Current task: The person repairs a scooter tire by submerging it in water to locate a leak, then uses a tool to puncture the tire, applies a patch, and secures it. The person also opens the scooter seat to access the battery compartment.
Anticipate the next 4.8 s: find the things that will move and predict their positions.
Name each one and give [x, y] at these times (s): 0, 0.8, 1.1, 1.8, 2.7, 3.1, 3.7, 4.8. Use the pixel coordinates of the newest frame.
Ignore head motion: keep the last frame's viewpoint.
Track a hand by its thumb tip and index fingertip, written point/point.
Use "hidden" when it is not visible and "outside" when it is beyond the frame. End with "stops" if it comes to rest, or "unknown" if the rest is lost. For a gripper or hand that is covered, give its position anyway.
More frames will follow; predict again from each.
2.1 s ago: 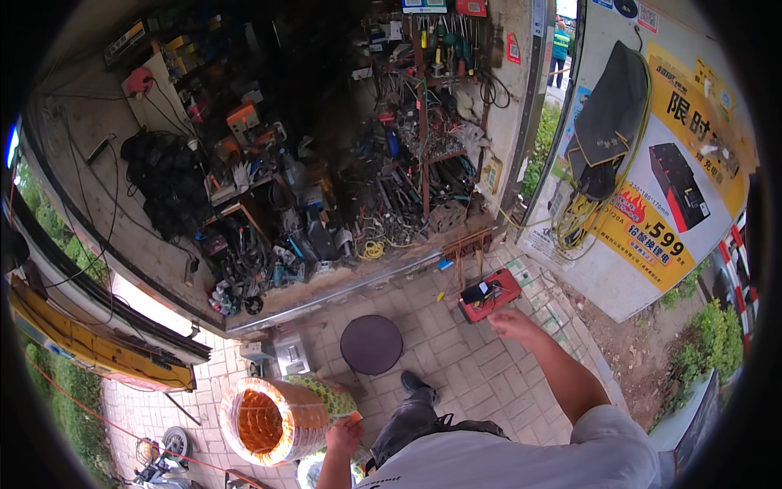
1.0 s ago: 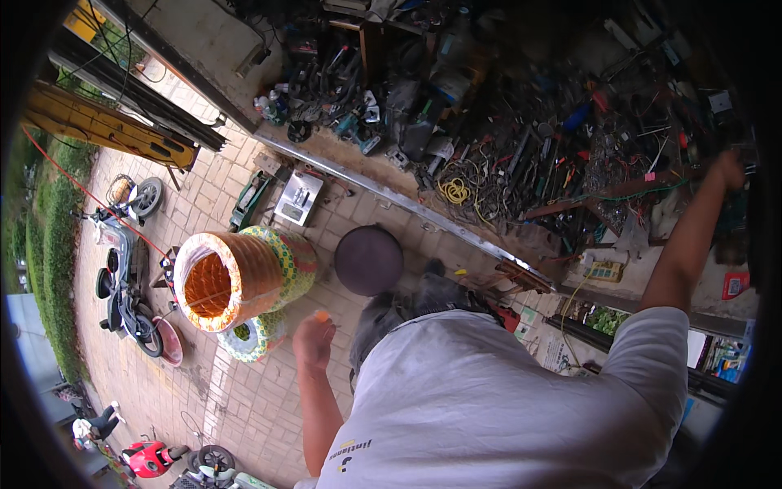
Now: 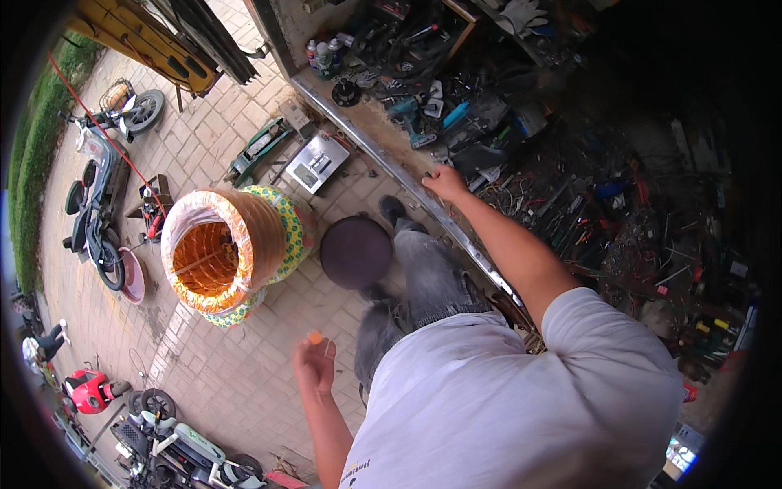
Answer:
small orange tire patch: [315, 337] [361, 319] [350, 360] [250, 475] [141, 441] [117, 420] [74, 377] [53, 351]
teal cordless drill: [411, 125] [411, 125] [435, 140] [235, 478] [132, 447] [110, 422] [68, 376] [49, 350]
small thin screwdriver: [429, 175] hidden hidden hidden [136, 393] [92, 357] [57, 318] [46, 333]
left hand: [306, 341]/[309, 338] [353, 329]/[357, 325] [343, 366]/[346, 358] [251, 476]/[246, 474] [143, 445]/[139, 440] [118, 423]/[117, 420] [74, 381]/[74, 377] [54, 354]/[54, 353]
right hand: [423, 183]/[432, 181] [415, 137]/[427, 138] [416, 134]/[422, 129] [264, 453]/[259, 447] [139, 398]/[137, 391] [155, 322]/[160, 325] [57, 320]/[59, 319] [46, 335]/[47, 334]

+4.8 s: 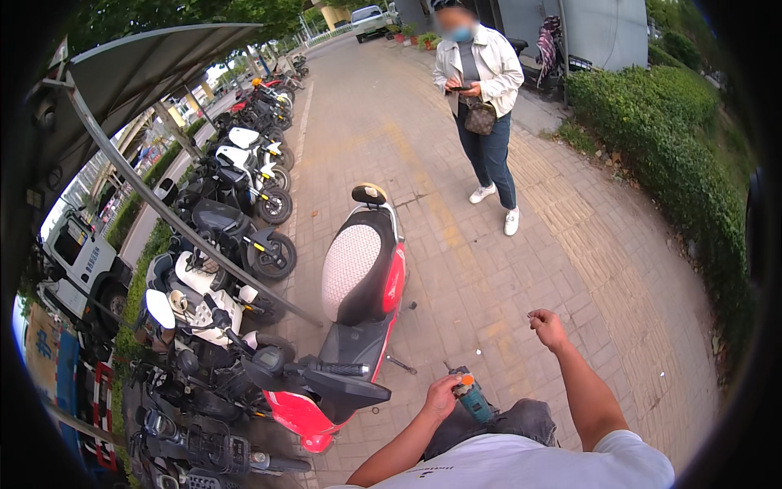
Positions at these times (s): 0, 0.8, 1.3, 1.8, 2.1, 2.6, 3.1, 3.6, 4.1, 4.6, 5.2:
small orange tire patch: [467, 380] [425, 356] [435, 352] [431, 345] [426, 342] [404, 346] hidden hidden hidden hidden hidden
teal cordless drill: [473, 400] [442, 355] [444, 358] [438, 357] [434, 354] stops
small thin screwdriver: [534, 320] [436, 315] [388, 326] stops
left hand: [456, 375]/[461, 372] [417, 359]/[420, 356] [429, 353]/[432, 352] [426, 345]/[429, 343] [421, 343]/[422, 342] [400, 345]/[402, 346] [387, 340]/[385, 341] stops
right hand: [532, 321]/[530, 319] [436, 315]/[437, 317] [392, 325]/[392, 325] stops

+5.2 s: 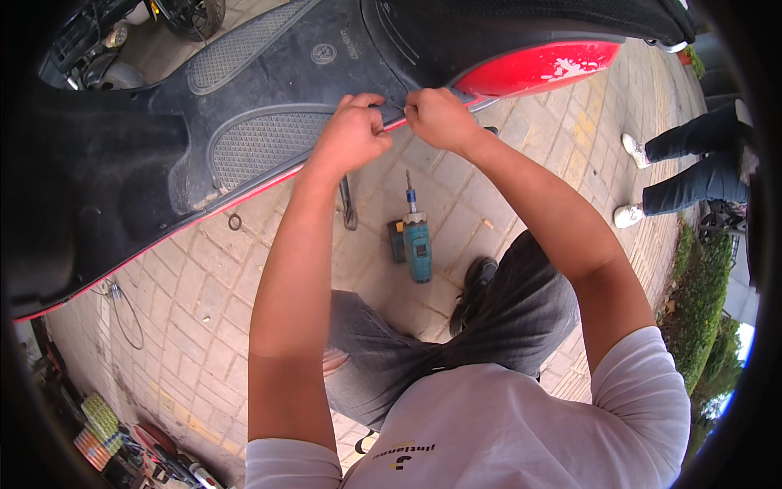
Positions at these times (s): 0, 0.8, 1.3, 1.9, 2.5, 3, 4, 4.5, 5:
small orange tire patch: hidden hidden hidden hidden hidden [316, 181] [311, 255] [234, 229] [241, 221]
small thin screwdriver: [404, 109] [393, 110] [394, 112] [392, 111] [391, 111] [322, 160] [219, 166] [222, 177] [227, 185]
left hand: [380, 136]/[375, 133] [377, 139]/[372, 134] [376, 138]/[373, 136] [380, 143]/[377, 139] [381, 139]/[375, 136] [307, 177]/[312, 179] [300, 254]/[304, 245] [227, 231]/[230, 229] [228, 209]/[225, 210]
right hand: [413, 112]/[411, 111] [401, 110]/[401, 107] [396, 115]/[399, 118] [391, 118]/[390, 110] [392, 113]/[395, 118] [334, 165]/[339, 162] [231, 160]/[231, 160] [231, 180]/[235, 174] [232, 179]/[236, 177]

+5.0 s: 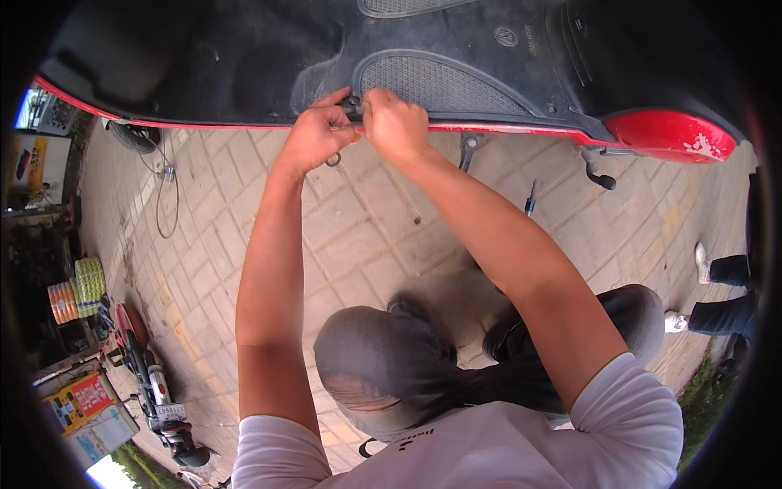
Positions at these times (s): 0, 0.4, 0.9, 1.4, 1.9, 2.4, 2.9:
small orange tire patch: [360, 148] [368, 145] [335, 164] [322, 207] [437, 111] [409, 91] [416, 96]
small thin screwdriver: [360, 109] [369, 103] [348, 106] [387, 218] [495, 9] outside outside
left hand: [351, 132]/[347, 131] [360, 140]/[358, 141] [322, 159]/[328, 161] [306, 201]/[312, 202] [426, 99]/[429, 105] [399, 84]/[405, 86] [403, 94]/[410, 94]
right hand: [369, 105]/[373, 105] [374, 105]/[379, 102] [352, 107]/[355, 101] [392, 214]/[394, 208] [489, 9]/[487, 3] outside outside

